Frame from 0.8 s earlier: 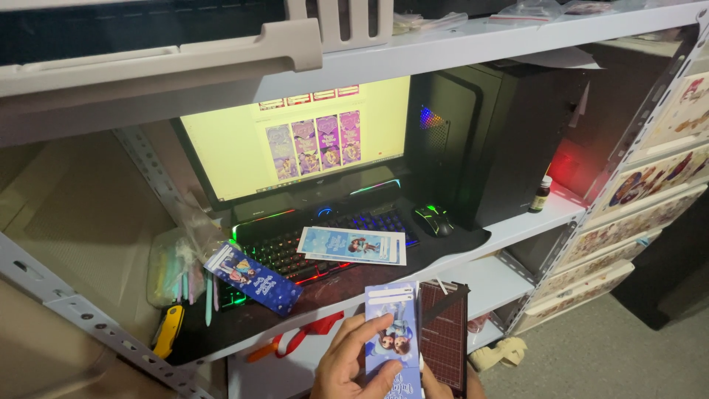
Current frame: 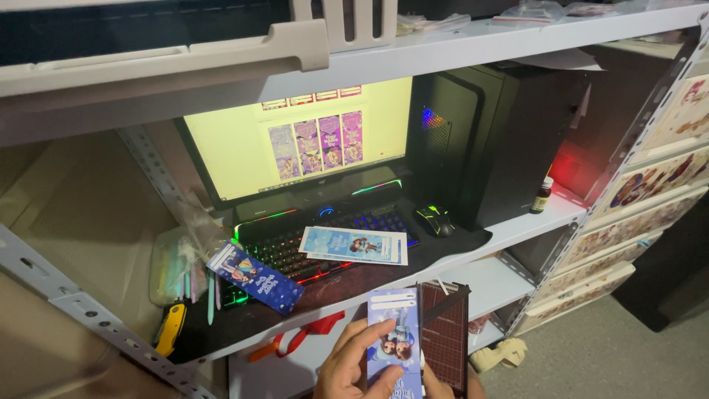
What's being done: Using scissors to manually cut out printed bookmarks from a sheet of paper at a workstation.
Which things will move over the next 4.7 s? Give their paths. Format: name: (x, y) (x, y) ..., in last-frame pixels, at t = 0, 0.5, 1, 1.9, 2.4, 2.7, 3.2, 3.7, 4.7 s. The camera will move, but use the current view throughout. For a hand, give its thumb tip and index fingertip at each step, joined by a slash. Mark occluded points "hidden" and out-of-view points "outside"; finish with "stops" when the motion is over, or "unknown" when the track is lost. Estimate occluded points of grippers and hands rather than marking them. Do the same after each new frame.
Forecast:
lavender printed bookmark: (394, 349) (345, 339) (255, 268) (288, 260) stops
light blue bookmark with white border: (353, 245) (353, 245) (353, 245) (353, 245) (353, 245) (359, 243) (357, 244) (365, 244) (320, 320)
black-handled scissors: hidden (405, 347) (403, 345) (402, 349) (406, 347) (410, 342) (412, 344) (457, 299) (441, 331)
left hand: (400, 367)/(393, 322) (351, 334)/(340, 288) (254, 255)/(222, 229) (367, 264)/(369, 230) (367, 262)/(366, 239) (363, 256)/(367, 235) (368, 256)/(360, 253) (380, 260)/(380, 254) (360, 317)/(362, 317)
right hand: (409, 367)/(432, 349) (390, 381)/(414, 330) (393, 370)/(415, 353) (393, 379)/(406, 351) (395, 374)/(405, 356) (397, 369)/(410, 351) (398, 371)/(408, 352) (435, 313)/(435, 299) (420, 379)/(417, 328)

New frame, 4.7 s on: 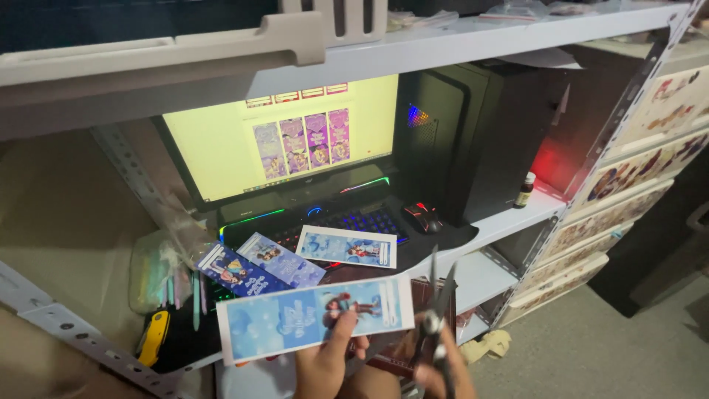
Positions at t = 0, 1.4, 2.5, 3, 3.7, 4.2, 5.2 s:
light blue bookmark with white border: (316, 318) (315, 337) (314, 338) (314, 337) (316, 336) stops
black-handled scissors: (433, 324) (406, 355) stops
left hand: (353, 313)/(354, 313) (359, 317)/(363, 324) (358, 318)/(361, 322) (361, 318)/(366, 332) (361, 316)/(364, 323) stops
right hand: (414, 371)/(409, 322) (391, 376)/(380, 354) (379, 377)/(381, 361) (386, 371)/(380, 360) (402, 352)/(387, 356) (392, 358)/(382, 363) (397, 362)/(410, 345)

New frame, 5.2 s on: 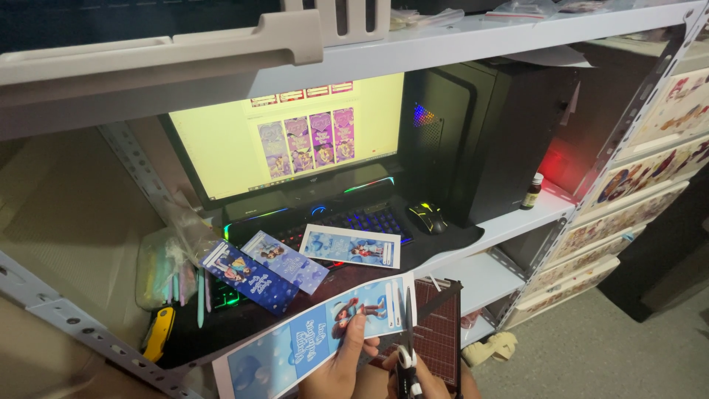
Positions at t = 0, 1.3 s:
right hand: (397, 367)/(410, 350) (390, 378)/(384, 372)

